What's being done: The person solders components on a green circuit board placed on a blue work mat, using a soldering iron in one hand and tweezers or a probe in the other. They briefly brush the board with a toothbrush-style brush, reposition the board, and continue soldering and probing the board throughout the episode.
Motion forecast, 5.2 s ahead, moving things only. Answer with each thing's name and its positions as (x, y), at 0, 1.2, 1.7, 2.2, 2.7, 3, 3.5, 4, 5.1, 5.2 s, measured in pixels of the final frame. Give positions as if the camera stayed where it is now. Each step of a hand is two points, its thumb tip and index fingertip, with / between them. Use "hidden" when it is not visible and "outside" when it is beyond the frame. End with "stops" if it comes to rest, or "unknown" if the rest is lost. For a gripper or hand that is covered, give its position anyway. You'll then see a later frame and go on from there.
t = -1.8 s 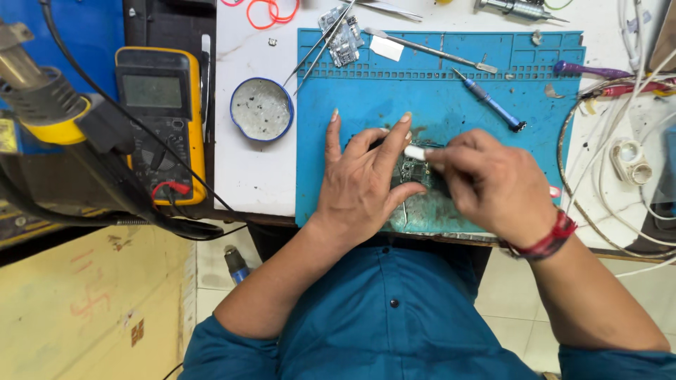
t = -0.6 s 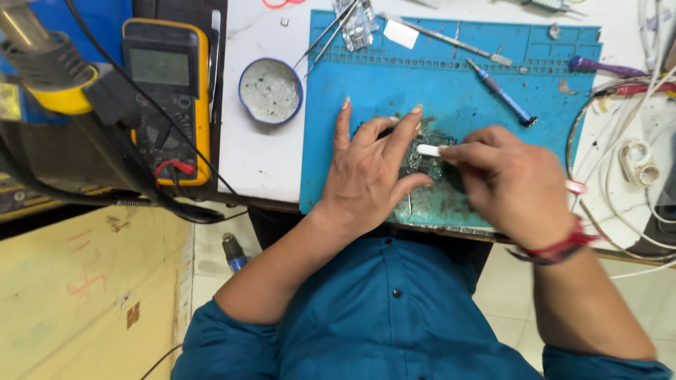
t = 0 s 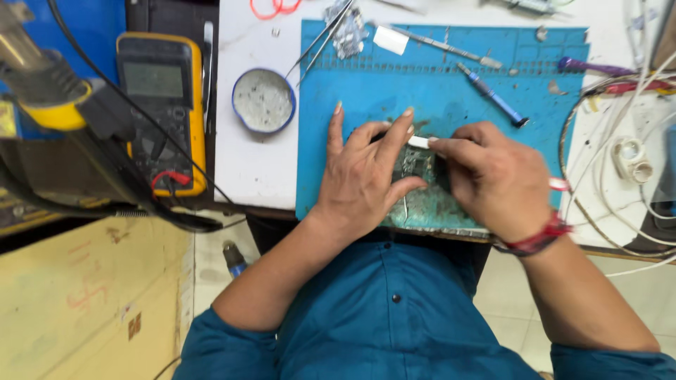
red and white toothbrush: (489, 163) (562, 118) stops
blue precision screwdriver: (493, 97) (495, 100) (533, 143) (472, 176) (470, 177) (469, 174) (470, 174) (468, 176) (473, 178) (473, 180)
green circuit board: (414, 164) (412, 156) (421, 156) (422, 149) stops
left hand: (421, 187)/(408, 109) (432, 183)/(402, 112) (418, 173)/(415, 119) (416, 160)/(411, 128) stops
right hand: (449, 166)/(430, 156) (504, 112)/(515, 109) (503, 128)/(509, 129) (439, 159)/(446, 155) (438, 158)/(445, 154) (437, 157)/(443, 152) (437, 157)/(443, 152) (436, 159)/(442, 154) (438, 163)/(446, 162) (438, 162)/(446, 161)

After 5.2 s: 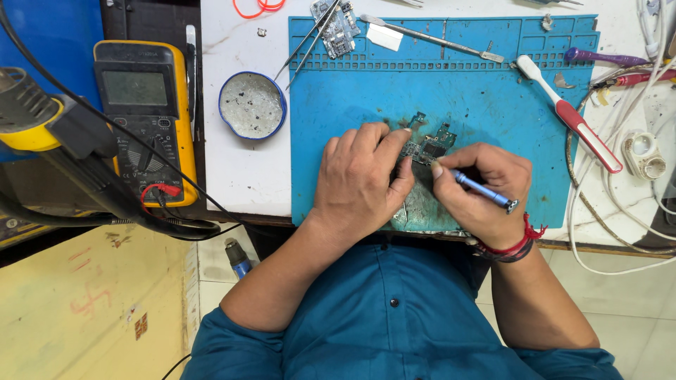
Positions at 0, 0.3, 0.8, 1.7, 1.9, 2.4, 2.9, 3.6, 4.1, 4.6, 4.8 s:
blue precision screwdriver: (474, 185) (473, 186) (461, 203) outside (129, 359) (364, 161) (356, 147) (361, 148) stops
green circuit board: (419, 152) (419, 151) (409, 155) (409, 155) (409, 155) (414, 153) (405, 136) stops
dark grey soldering iron: hidden hidden hidden hidden (437, 107) (471, 157) (484, 162) (479, 202) (471, 202) stops
left hand: (409, 163)/(406, 132) (410, 163)/(407, 133) (418, 197)/(442, 166) outside/(151, 369) (199, 323)/(179, 303) (388, 160)/(386, 147) (382, 149)/(377, 135) stops
right hand: (437, 166)/(445, 165) (438, 170)/(444, 167) (422, 192)/(434, 183) unknown

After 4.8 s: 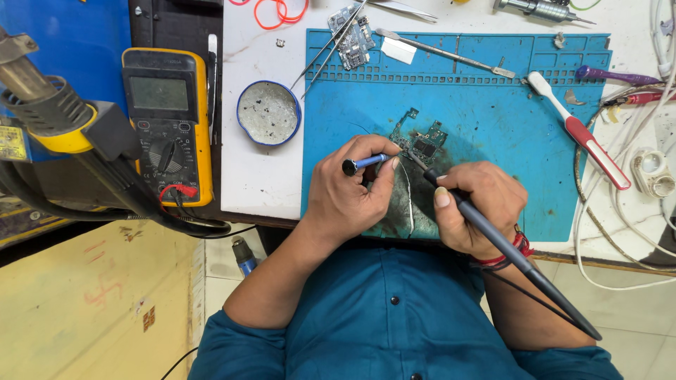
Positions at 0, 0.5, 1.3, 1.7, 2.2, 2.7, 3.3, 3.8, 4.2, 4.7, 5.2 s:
blue precision screwdriver: (373, 160) (372, 161) (372, 160) (373, 161) (373, 161) (373, 161) (372, 161) (373, 161) (373, 161) (367, 162) (250, 145)
green circuit board: (415, 148) (415, 148) (415, 148) (415, 148) (415, 148) (415, 148) (415, 148) (415, 148) (415, 148) (408, 152) (401, 162)
dark grey soldering iron: (477, 217) (478, 219) (476, 220) (476, 221) (477, 221) (476, 221) (483, 197) (482, 218) (479, 219) (447, 177) (448, 184)
left hand: (393, 160)/(391, 149) (393, 160)/(390, 148) (393, 159)/(391, 148) (394, 160)/(391, 148) (394, 160)/(392, 149) (394, 160)/(392, 149) (393, 160)/(391, 149) (394, 160)/(392, 149) (394, 160)/(392, 149) (390, 162)/(386, 152) (269, 134)/(262, 125)
right hand: (440, 186)/(449, 179) (440, 186)/(449, 180) (438, 189)/(448, 182) (438, 188)/(449, 182) (438, 189)/(448, 183) (437, 187)/(449, 181) (456, 172)/(472, 155) (439, 182)/(448, 178) (435, 180)/(444, 177) (425, 164)/(435, 132) (420, 167)/(437, 137)

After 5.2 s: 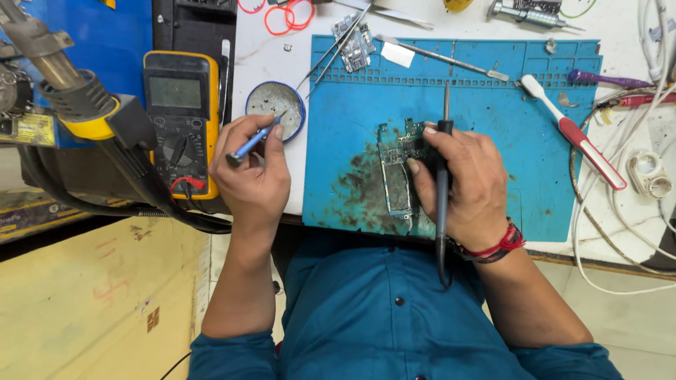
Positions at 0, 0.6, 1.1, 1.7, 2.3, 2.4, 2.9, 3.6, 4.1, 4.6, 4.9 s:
blue precision screwdriver: (257, 138) (293, 151) (363, 157) (368, 156) (367, 156) (367, 156) (367, 156) (367, 156) (337, 141) (363, 103) (363, 103)
dark grey soldering iron: (443, 177) (470, 184) (485, 204) (475, 205) (474, 206) (474, 207) (473, 208) (471, 210) (434, 183) (458, 197) (494, 211)
left hand: (275, 128)/(268, 120) (320, 144)/(314, 136) (390, 153)/(383, 147) (392, 154)/(385, 149) (391, 154)/(383, 149) (391, 153)/(384, 149) (391, 154)/(383, 149) (390, 154)/(383, 149) (370, 140)/(366, 146) (381, 140)/(362, 125) (384, 166)/(383, 148)
right hand: (416, 162)/(431, 131) (443, 155)/(468, 134) (444, 171)/(449, 171) (431, 174)/(438, 172) (431, 174)/(438, 173) (430, 175)/(437, 174) (430, 176)/(437, 175) (430, 177)/(436, 176) (423, 167)/(419, 139) (426, 167)/(458, 135) (443, 170)/(455, 156)

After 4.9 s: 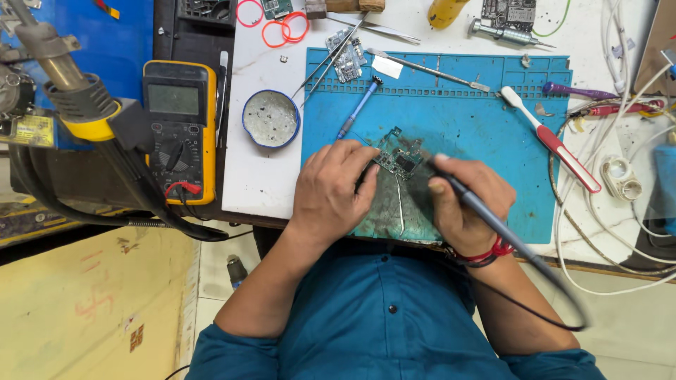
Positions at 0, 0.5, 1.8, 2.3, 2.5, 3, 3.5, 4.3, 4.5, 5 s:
dark grey soldering iron: (481, 209) (461, 212) (457, 214) (458, 214) (458, 215) (457, 217) (457, 216) (457, 214) (457, 213) (456, 205)
right hand: (432, 171)/(443, 159) (416, 182)/(421, 179) (414, 183)/(420, 180) (414, 184)/(419, 181) (414, 185)/(418, 181) (410, 187)/(417, 183) (412, 185)/(417, 183) (413, 184)/(418, 181) (414, 184)/(419, 181) (418, 169)/(423, 156)

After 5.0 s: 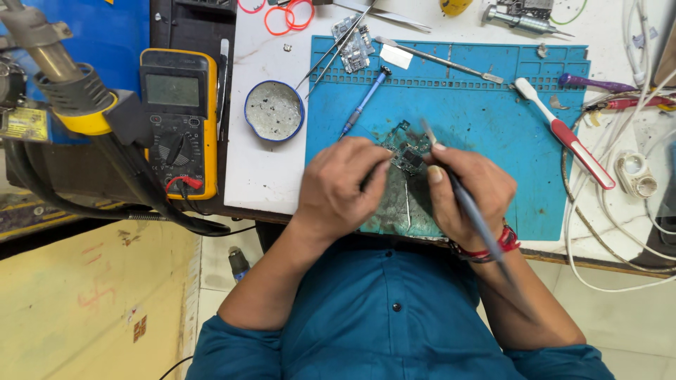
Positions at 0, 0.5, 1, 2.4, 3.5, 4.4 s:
dark grey soldering iron: (468, 203) (434, 185) (435, 190) (475, 208) stops
long metal tweezers: (335, 50) (344, 43) (318, 113) (357, 141) stops
left hand: (381, 162)/(383, 151) (337, 60)/(328, 62) (347, 128)/(340, 106) (376, 152)/(372, 136) stops
right hand: (428, 165)/(434, 152) (408, 176)/(423, 138) (412, 178)/(426, 142) (425, 181)/(433, 178) stops

